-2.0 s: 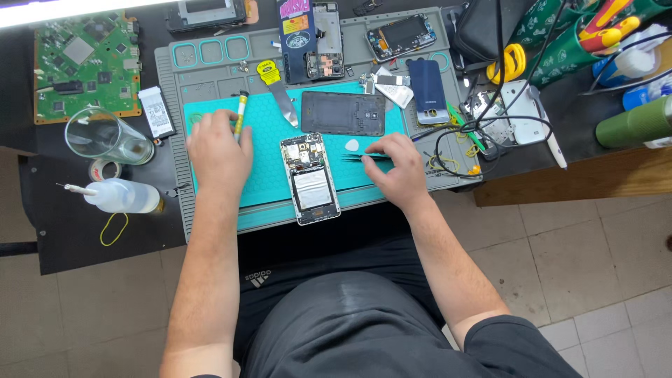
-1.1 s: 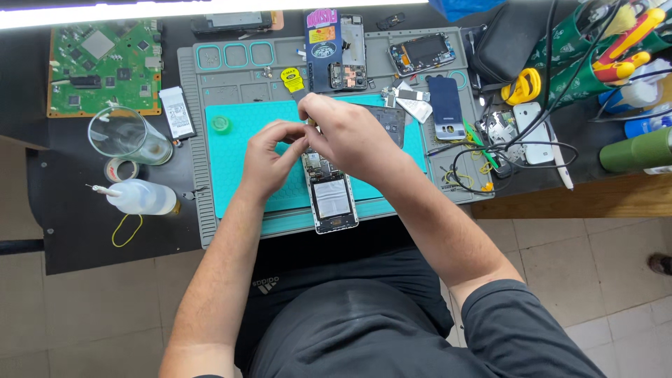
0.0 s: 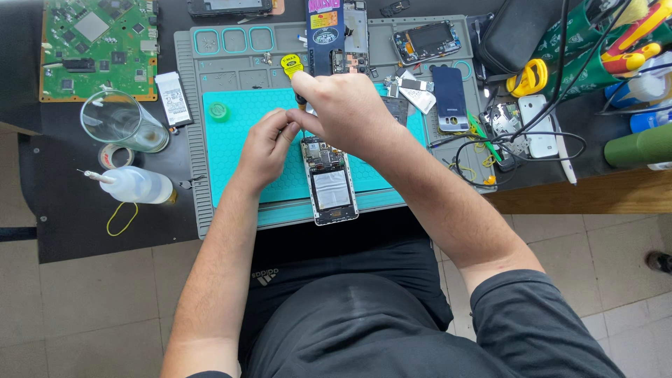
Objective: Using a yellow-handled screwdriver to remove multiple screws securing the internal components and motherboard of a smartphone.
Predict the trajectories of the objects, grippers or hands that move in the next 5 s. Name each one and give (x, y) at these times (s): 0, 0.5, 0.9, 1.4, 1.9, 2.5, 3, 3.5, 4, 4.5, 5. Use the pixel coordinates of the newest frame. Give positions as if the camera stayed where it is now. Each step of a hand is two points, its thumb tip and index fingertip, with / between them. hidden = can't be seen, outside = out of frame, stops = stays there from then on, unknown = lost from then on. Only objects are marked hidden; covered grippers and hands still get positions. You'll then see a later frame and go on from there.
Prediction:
left hand: (295, 121)/(306, 125) (303, 127)/(301, 123) (304, 130)/(298, 130) (276, 131)/(285, 113) (275, 129)/(284, 116) (274, 130)/(284, 121) (277, 131)/(285, 122) (277, 132)/(285, 123) (279, 131)/(286, 123) (277, 140)/(287, 126) (277, 137)/(281, 129)
right hand: (294, 110)/(305, 96) (299, 119)/(298, 112) (291, 119)/(288, 109) (290, 110)/(290, 106) (289, 115)/(278, 112) (290, 114)/(289, 116) (292, 120)/(285, 118) (290, 118)/(293, 114) (299, 122)/(291, 113) (311, 120)/(295, 122) (302, 127)/(288, 126)

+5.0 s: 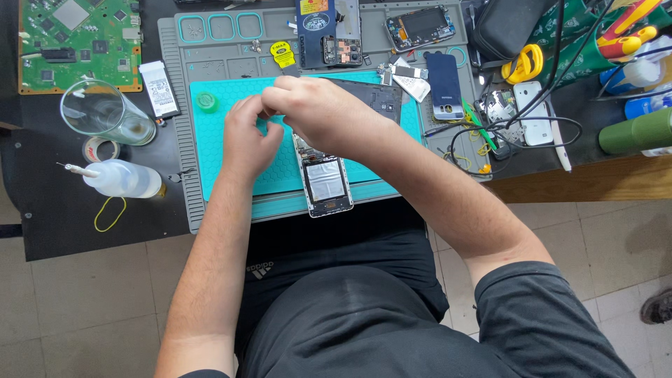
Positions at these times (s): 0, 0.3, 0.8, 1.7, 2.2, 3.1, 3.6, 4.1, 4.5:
yellow-handled precision screwdriver: hidden (296, 117) (303, 96) (376, 119) (375, 132) (356, 138) hidden hidden hidden
left hand: (269, 129)/(272, 120) (269, 128)/(278, 116) (294, 127)/(292, 121) (270, 99)/(270, 71) (281, 104)/(278, 98) (291, 114)/(288, 112) stops
right hand: (293, 118)/(278, 116) (309, 112)/(277, 109) (310, 99)/(285, 83) (371, 121)/(383, 104) (372, 128)/(382, 116) (345, 139)/(342, 133) (327, 143)/(310, 126) (321, 141)/(313, 136) (314, 141)/(322, 134)

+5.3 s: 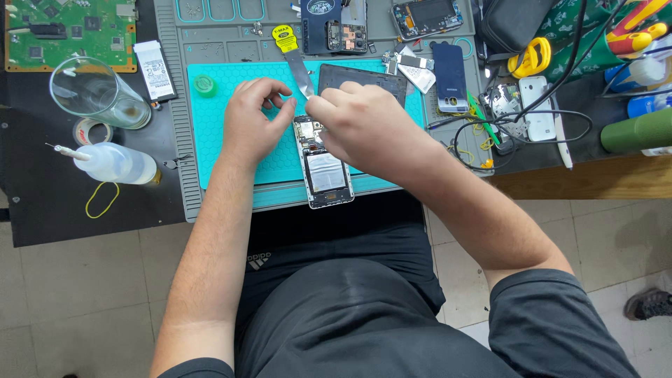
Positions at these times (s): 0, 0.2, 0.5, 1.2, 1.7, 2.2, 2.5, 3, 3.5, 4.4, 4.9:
yellow-handled precision screwdriver: hidden hidden hidden (345, 100) (350, 95) (353, 108) (333, 128) (319, 133) hidden hidden hidden
left hand: (294, 101)/(289, 97) (294, 100)/(289, 97) (293, 100)/(288, 97) (312, 133)/(313, 127) (279, 80)/(278, 57) (265, 87)/(271, 75) (270, 91)/(272, 80) (272, 91)/(275, 81) (272, 93)/(273, 83) (284, 133)/(290, 124) (290, 139)/(289, 144)
right hand: (328, 132)/(326, 119) (328, 124)/(326, 117) (334, 126)/(324, 123) (338, 105)/(331, 95) (343, 100)/(339, 90) (342, 111)/(344, 105) (324, 134)/(320, 123) (316, 136)/(308, 126) (303, 135)/(273, 110) (291, 126)/(281, 112) (292, 134)/(290, 128)

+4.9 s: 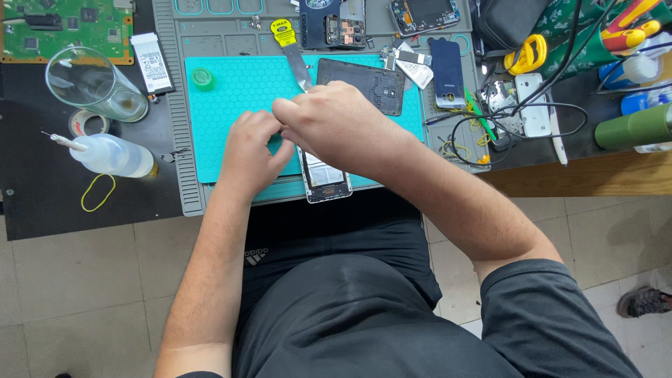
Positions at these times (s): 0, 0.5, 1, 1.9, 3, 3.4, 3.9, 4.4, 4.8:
yellow-handled precision screwdriver: hidden hidden hidden (354, 105) (318, 141) (312, 144) (317, 138) (319, 134) hidden
left hand: (288, 134)/(287, 139) (288, 136)/(289, 138) (288, 136)/(284, 138) (271, 68)/(275, 56) (293, 125)/(289, 118) stops
right hand: (291, 128)/(289, 122) (293, 124)/(290, 115) (312, 130)/(289, 129) (362, 108)/(350, 99) (319, 145)/(308, 132) (319, 146)/(302, 133) (320, 141)/(307, 120) (320, 141)/(308, 118) (297, 145)/(294, 140)

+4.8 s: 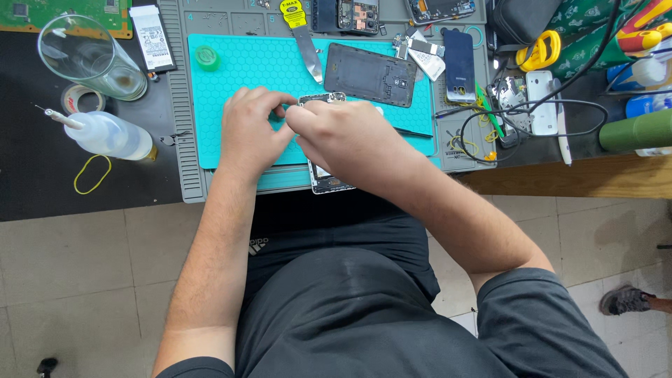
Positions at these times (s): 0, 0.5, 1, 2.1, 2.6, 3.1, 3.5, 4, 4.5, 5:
yellow-handled precision screwdriver: hidden hidden hidden hidden hidden hidden hidden hidden (311, 137) (340, 109)
left hand: (297, 112)/(294, 106) (298, 114)/(293, 105) (298, 113)/(294, 106) (309, 163)/(314, 157) (323, 154)/(308, 146) (319, 151)/(307, 149) (319, 147)/(301, 146) (298, 158)/(296, 148) (282, 148)/(296, 147) (300, 115)/(297, 121)
right hand: (307, 133)/(304, 128) (308, 144)/(295, 137) (305, 139)/(293, 131) (306, 145)/(298, 134) (303, 141)/(304, 136) (307, 145)/(304, 139) (303, 144)/(301, 138) (310, 143)/(306, 138) (323, 132)/(314, 136) (349, 109)/(340, 101)

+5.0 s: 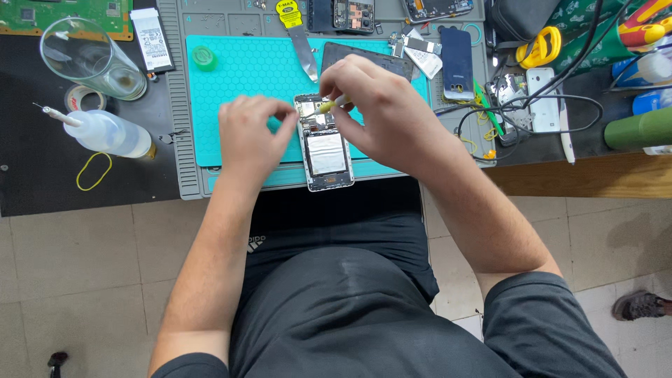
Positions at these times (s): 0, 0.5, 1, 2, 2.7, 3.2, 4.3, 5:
yellow-handled precision screwdriver: (329, 105) (349, 120) (317, 151) hidden hidden hidden hidden hidden
left hand: (295, 113)/(293, 119) (279, 115)/(278, 99) (305, 145)/(303, 129) (293, 159)/(303, 128) (304, 145)/(300, 130) (302, 171)/(305, 167) (310, 167)/(302, 173) (312, 165)/(299, 169)
right hand: (338, 105)/(328, 97) (350, 119)/(344, 102) (312, 156)/(309, 147) (322, 170)/(299, 174) (301, 164)/(289, 164) (291, 170)/(297, 160) (290, 167)/(294, 156) (294, 164)/(293, 154)

